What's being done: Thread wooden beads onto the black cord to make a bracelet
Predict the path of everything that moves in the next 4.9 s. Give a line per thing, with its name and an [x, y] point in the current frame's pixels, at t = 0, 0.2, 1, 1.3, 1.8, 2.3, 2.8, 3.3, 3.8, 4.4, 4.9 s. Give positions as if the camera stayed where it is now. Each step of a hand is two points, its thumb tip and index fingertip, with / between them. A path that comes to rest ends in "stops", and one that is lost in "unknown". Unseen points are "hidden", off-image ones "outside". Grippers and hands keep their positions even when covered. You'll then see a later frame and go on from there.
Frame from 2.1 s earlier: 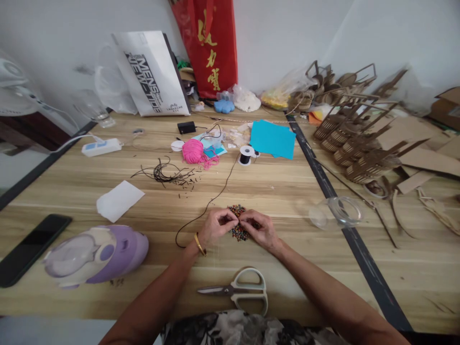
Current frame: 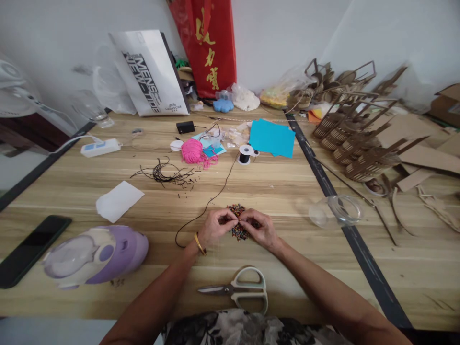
right hand: [240, 223]/[240, 222] [241, 223]/[239, 222] [241, 223]/[240, 223] [241, 226]/[240, 224] [240, 228]/[238, 227] [242, 227]/[241, 228] [240, 230]/[239, 230] [237, 236]/[234, 233] [236, 234]/[236, 233] [237, 233]/[236, 233] [238, 231]/[236, 230]

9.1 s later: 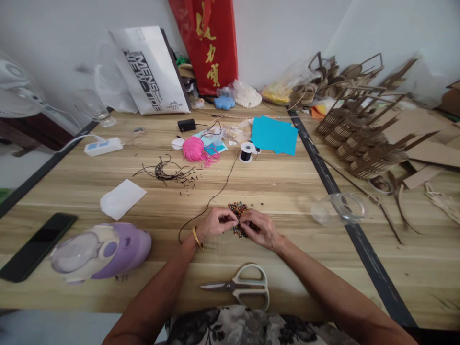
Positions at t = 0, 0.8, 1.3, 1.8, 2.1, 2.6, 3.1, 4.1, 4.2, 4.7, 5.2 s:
black cord: [198, 217] [198, 217] [198, 217] [198, 216] [198, 216] [198, 216] [198, 215] [198, 216] [198, 216] [198, 215] [211, 228]
left hand: [238, 224]/[237, 225] [237, 224]/[237, 226] [238, 225]/[237, 225] [236, 223]/[237, 223] [237, 224]/[235, 224] [238, 225]/[236, 225] [238, 223]/[237, 225] [239, 229]/[237, 227] [239, 229]/[237, 228] [238, 230]/[234, 230] [223, 207]/[219, 215]
right hand: [243, 226]/[239, 224] [242, 226]/[239, 224] [242, 227]/[239, 225] [242, 227]/[240, 225] [242, 227]/[240, 225] [240, 228]/[240, 226] [240, 233]/[239, 232] [242, 232]/[240, 230] [242, 232]/[240, 230] [251, 215]/[246, 210] [254, 206]/[250, 190]

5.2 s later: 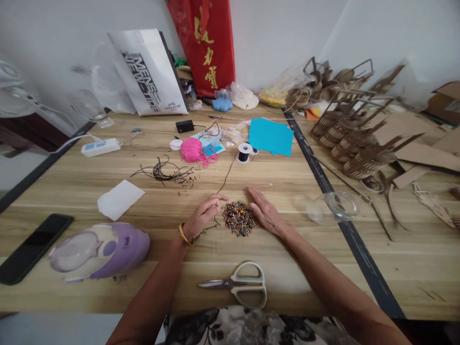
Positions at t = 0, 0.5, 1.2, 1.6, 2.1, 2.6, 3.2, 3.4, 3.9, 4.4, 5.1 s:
black cord: [209, 227] [199, 214] [200, 212] [199, 213] [193, 219] [184, 223] stops
purple water bottle: [102, 251] [102, 251] [102, 251] [102, 251] [102, 251] [102, 251] [107, 247] stops
black smartphone: [35, 248] [35, 248] [35, 248] [35, 248] [35, 248] [35, 248] [35, 248] [35, 248] [41, 239] [49, 249] [48, 270]
left hand: [221, 207]/[218, 215] [235, 212]/[235, 219] [235, 216]/[235, 222] [231, 214]/[231, 220] [233, 233]/[235, 237] [168, 268]/[178, 268] [138, 252]/[106, 251] [96, 269]/[82, 260] [56, 244]/[10, 249] [62, 254]/[8, 255] [8, 292]/outside
right hand: [251, 205]/[248, 190] [243, 220]/[239, 198] [240, 225]/[237, 200] [245, 216]/[239, 199] [228, 249]/[229, 247] [221, 259]/[222, 263] stops

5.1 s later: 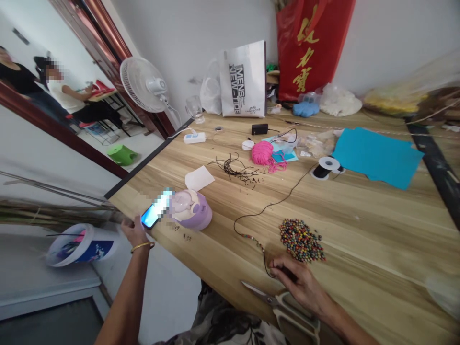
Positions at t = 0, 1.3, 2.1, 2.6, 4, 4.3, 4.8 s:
black cord: [242, 217] [242, 217] [243, 217] [242, 216] [262, 214] [260, 213] [257, 214]
left hand: [141, 212]/[135, 211] [151, 219]/[152, 211] [136, 220]/[148, 216] [131, 234]/[138, 230] [314, 241]/[309, 246] [309, 248]/[302, 246] [291, 252]/[283, 256]
right hand: [273, 270]/[271, 276] [274, 270]/[273, 276] [274, 270]/[273, 277] [273, 270]/[273, 277] [312, 250]/[306, 246] [310, 251]/[303, 246] [306, 261]/[297, 254]

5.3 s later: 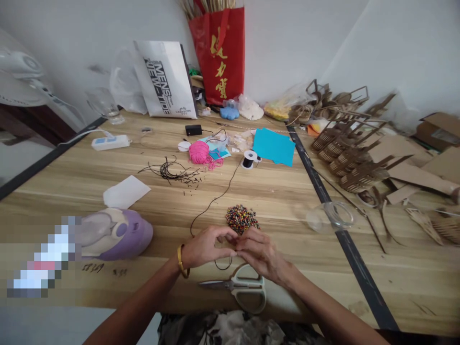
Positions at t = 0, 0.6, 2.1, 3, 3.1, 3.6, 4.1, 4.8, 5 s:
black cord: [200, 215] [199, 215] [199, 213] [201, 212] [201, 212] [201, 213] [210, 236] [204, 238] [203, 237]
left hand: [236, 255]/[239, 243] [242, 227]/[237, 226] [236, 224]/[232, 226] [239, 233]/[233, 235] [238, 232]/[232, 234] [233, 224]/[229, 226] [226, 219]/[223, 221] [210, 205]/[209, 208] [204, 196]/[202, 200]
right hand: [238, 253]/[234, 254] [242, 229]/[237, 229] [235, 236]/[234, 236] [241, 240]/[242, 242] [241, 240]/[241, 241] [240, 240]/[240, 240] [235, 239]/[232, 237] [224, 260]/[221, 258] [217, 252]/[211, 251]

